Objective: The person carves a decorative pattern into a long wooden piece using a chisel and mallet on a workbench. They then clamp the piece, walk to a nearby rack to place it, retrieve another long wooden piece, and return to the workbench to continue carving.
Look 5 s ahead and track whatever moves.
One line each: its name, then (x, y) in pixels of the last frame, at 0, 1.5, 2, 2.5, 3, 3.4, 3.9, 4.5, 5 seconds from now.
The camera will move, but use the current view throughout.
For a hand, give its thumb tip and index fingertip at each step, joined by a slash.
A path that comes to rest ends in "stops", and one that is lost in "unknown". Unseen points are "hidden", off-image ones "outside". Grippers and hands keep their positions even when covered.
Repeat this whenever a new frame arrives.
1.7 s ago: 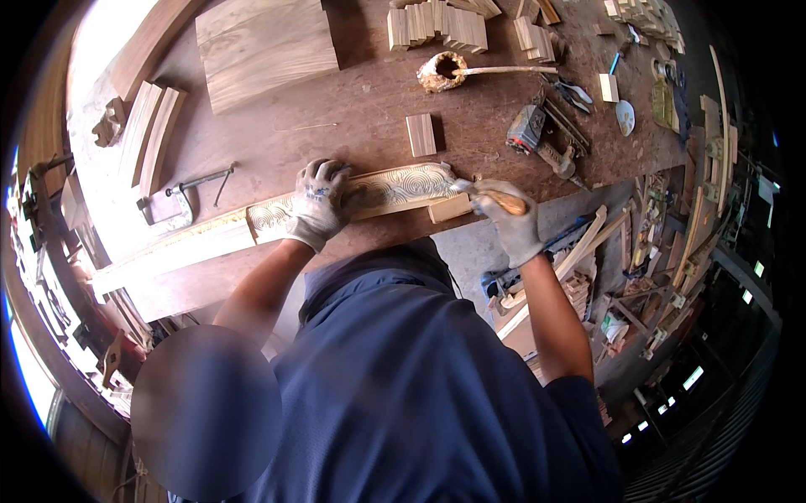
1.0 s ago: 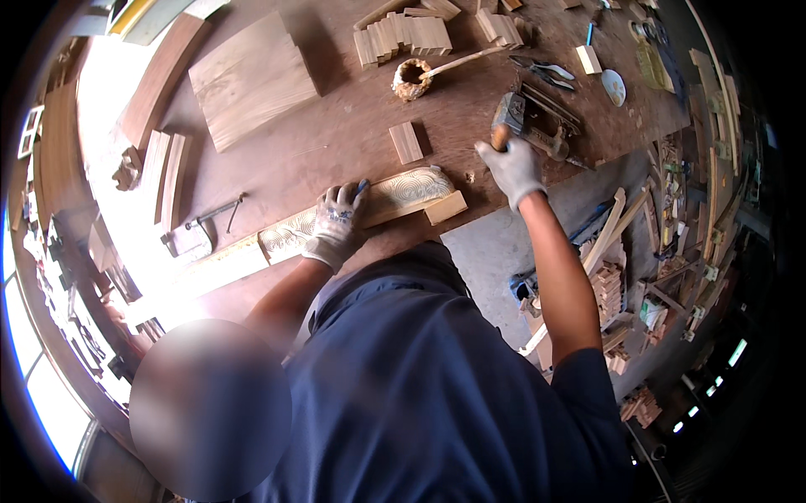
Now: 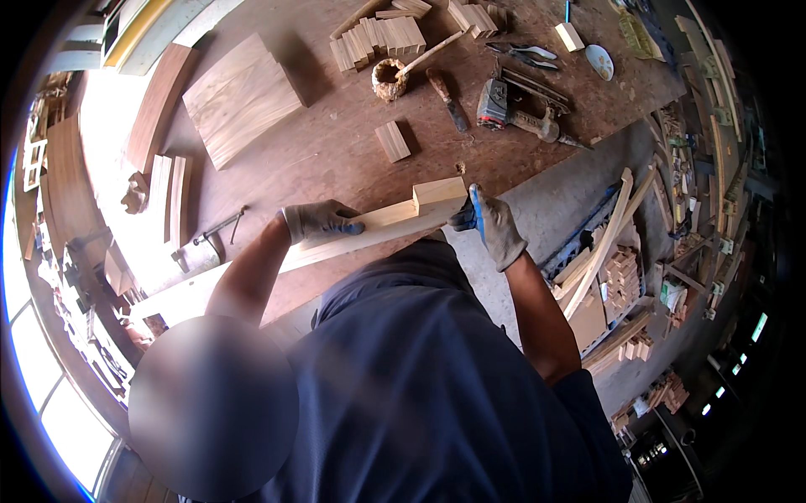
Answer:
long carved wooden piece: (302, 251) (288, 246) (287, 249) (298, 247) (289, 247) (279, 259) (303, 245) stops
metal C-clamp: (209, 243) (209, 243) (209, 243) (209, 243) (209, 243) (209, 243) (212, 236) (219, 208) (342, 237)
left hand: (363, 229)/(363, 229) (377, 229)/(363, 185) (384, 231)/(365, 185) (373, 194)/(362, 179) (378, 183)/(371, 173) (379, 190)/(365, 174) (225, 235)/(216, 240) (230, 218)/(225, 221) (393, 251)/(384, 241)
right hand: (474, 188)/(456, 204) (462, 246)/(462, 235) (476, 255)/(480, 246) (542, 177)/(544, 174) (526, 175)/(539, 187) (496, 193)/(504, 204) (419, 266)/(428, 263) (423, 263)/(428, 259) (405, 267)/(409, 237)

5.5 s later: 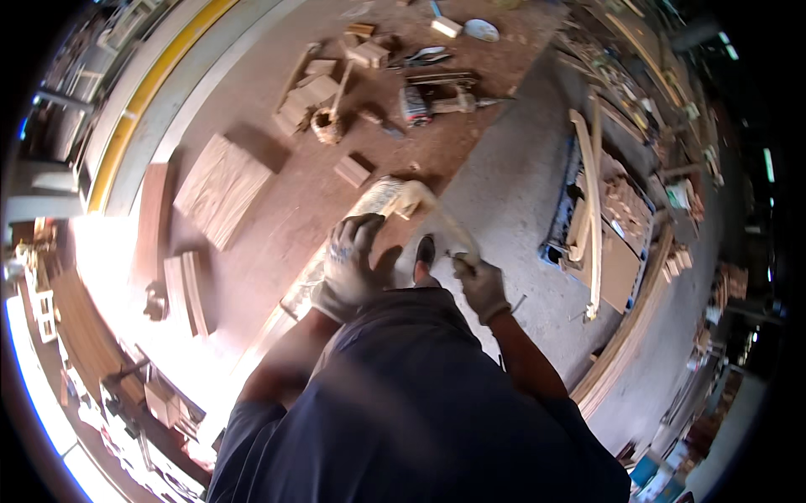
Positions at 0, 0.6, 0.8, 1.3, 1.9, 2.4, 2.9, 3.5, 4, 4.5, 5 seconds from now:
long carved wooden piece: (300, 297) (299, 310) (297, 316) (298, 312) (306, 308) stops
metal C-clamp: (456, 226) (452, 196) (436, 201) (425, 208) (424, 209) (432, 218) (432, 217) (436, 222) (418, 205) stops
left hand: (391, 257)/(376, 221) (357, 278)/(333, 241) (352, 287)/(330, 250) (358, 288)/(335, 249) (380, 194)/(382, 180) (383, 195)/(380, 176) (387, 192)/(379, 175) (421, 210)/(428, 196) (460, 235)/(443, 228) stops
right hand: (453, 262)/(453, 260) (454, 229)/(448, 241) (439, 235)/(436, 246) (429, 240)/(427, 249) (430, 241)/(429, 253) (432, 264)/(440, 267) (461, 280)/(469, 277) (459, 281)/(467, 278) (464, 279)/(472, 279) (464, 281)/(468, 282) (478, 268)/(469, 272)

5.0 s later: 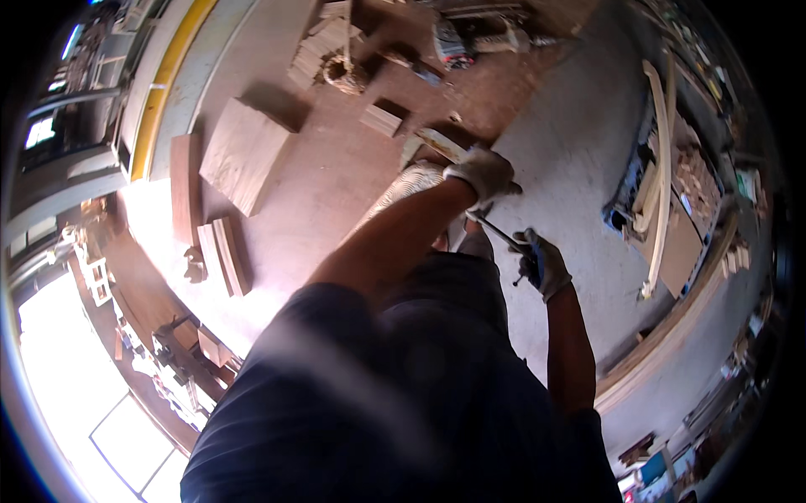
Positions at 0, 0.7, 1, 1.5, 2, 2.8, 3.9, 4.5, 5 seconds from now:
metal C-clamp: (461, 158) (474, 197) (474, 200) (473, 200) (474, 199) (461, 159) (477, 198) (475, 199) (483, 179)
left hand: (517, 196)/(496, 186) (494, 199)/(490, 180) (493, 200)/(489, 184) (495, 198)/(490, 186) (496, 198)/(491, 187) (502, 198)/(497, 187) (495, 193)/(491, 185) (495, 192)/(491, 184) (467, 118)/(464, 107)
right hand: (529, 238)/(518, 240) (518, 252)/(520, 247) (525, 244)/(511, 260) (524, 251)/(515, 252) (523, 252)/(526, 250) (531, 241)/(523, 254) (511, 256)/(521, 246) (516, 242)/(507, 258) (520, 243)/(511, 254)

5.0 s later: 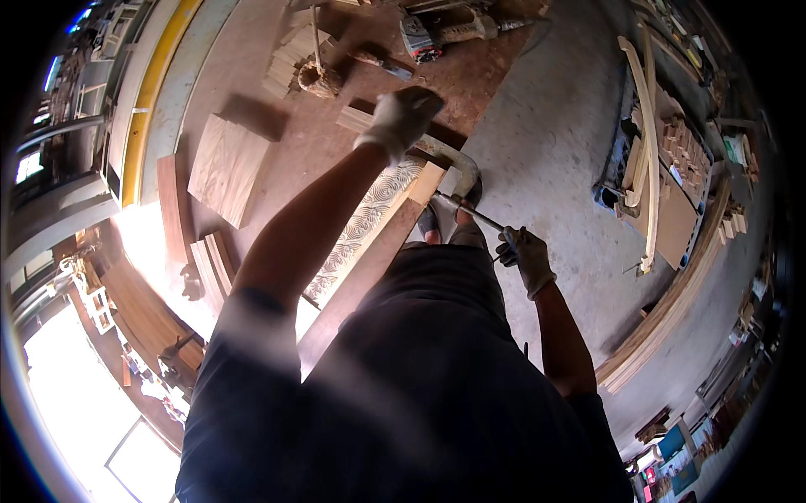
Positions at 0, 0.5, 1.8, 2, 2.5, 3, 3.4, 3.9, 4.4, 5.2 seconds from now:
long carved wooden piece: (327, 274) (321, 276) (337, 254) stops
metal C-clamp: (465, 169) (466, 165) (459, 156) (457, 153) (462, 156) (460, 158) (463, 162) (462, 163) (464, 163) (457, 158)
left hand: (440, 109)/(437, 99) (396, 194)/(379, 175) (387, 185)/(366, 164) (384, 132)/(399, 147) (391, 118)/(400, 139) (392, 118)/(400, 136) (386, 116)/(397, 137) (383, 117)/(391, 136) stops
right hand: (509, 228)/(501, 240) (513, 231)/(508, 240) (460, 180)/(463, 190) (462, 179)/(465, 188) (460, 181)/(462, 189) (455, 182)/(460, 191) (509, 216)/(502, 227) (519, 225)/(503, 250) (516, 222)/(516, 247) (490, 236)/(510, 218)

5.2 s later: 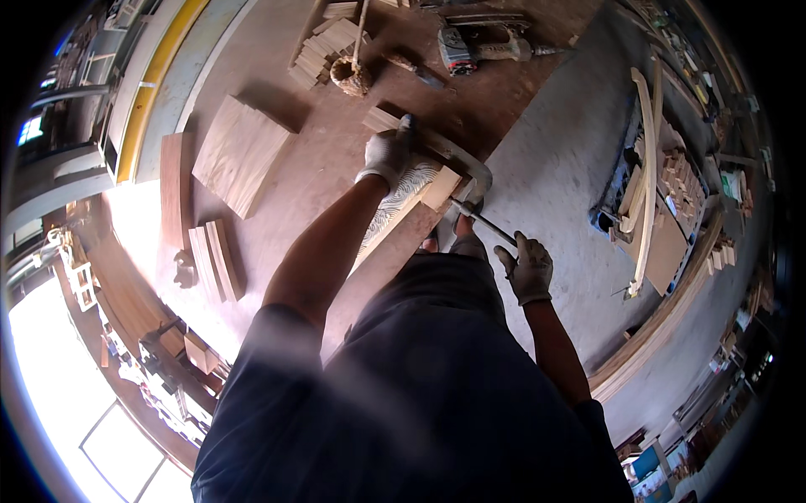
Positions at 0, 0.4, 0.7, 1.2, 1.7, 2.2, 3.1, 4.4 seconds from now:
long carved wooden piece: (365, 244) (365, 244) (365, 244) (365, 244) (365, 244) (348, 260) (337, 270) (346, 270)
metal C-clamp: (476, 172) (479, 175) (481, 173) (482, 174) (483, 175) (485, 175) (493, 178) (492, 180)
left hand: (409, 119)/(410, 142) (416, 122)/(416, 144) (417, 124)/(417, 146) (418, 124)/(419, 146) (418, 123)/(417, 147) (415, 142)/(420, 151) (418, 149)/(422, 152) (415, 143)/(420, 150)
right hand: (498, 251)/(518, 235) (509, 249)/(520, 251) (518, 243)/(524, 256) (520, 240)/(518, 254) (520, 239)/(517, 260) (520, 247)/(516, 262) stops

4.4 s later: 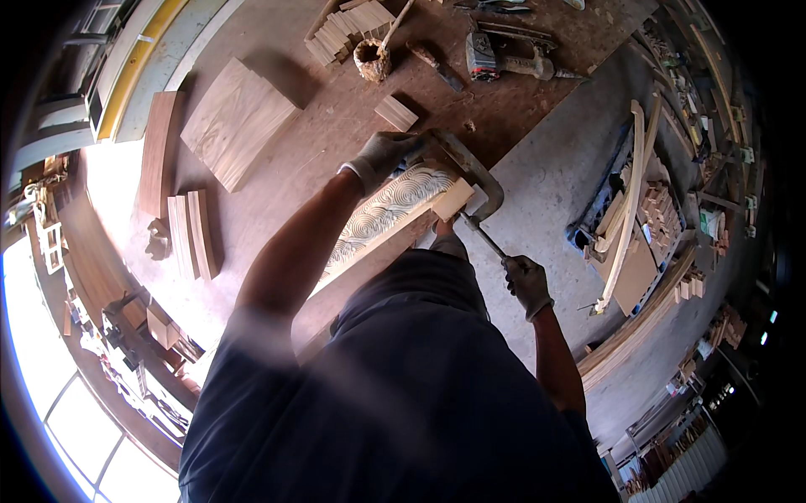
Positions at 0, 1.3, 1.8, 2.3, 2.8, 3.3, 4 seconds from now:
long carved wooden piece: (338, 259) (356, 243) (356, 243) (356, 243) (356, 243) (356, 243) (339, 251)
left hand: (424, 139)/(425, 147) (434, 114)/(420, 138) (432, 113)/(421, 132) (433, 114)/(423, 133) (436, 115)/(426, 135) (435, 116)/(422, 134) (426, 136)/(427, 140)
right hand: (505, 259)/(504, 268) (512, 252)/(506, 259) (519, 236)/(498, 252) (509, 239)/(495, 256) (509, 238)/(497, 258) (506, 238)/(498, 258) (523, 230)/(526, 232)

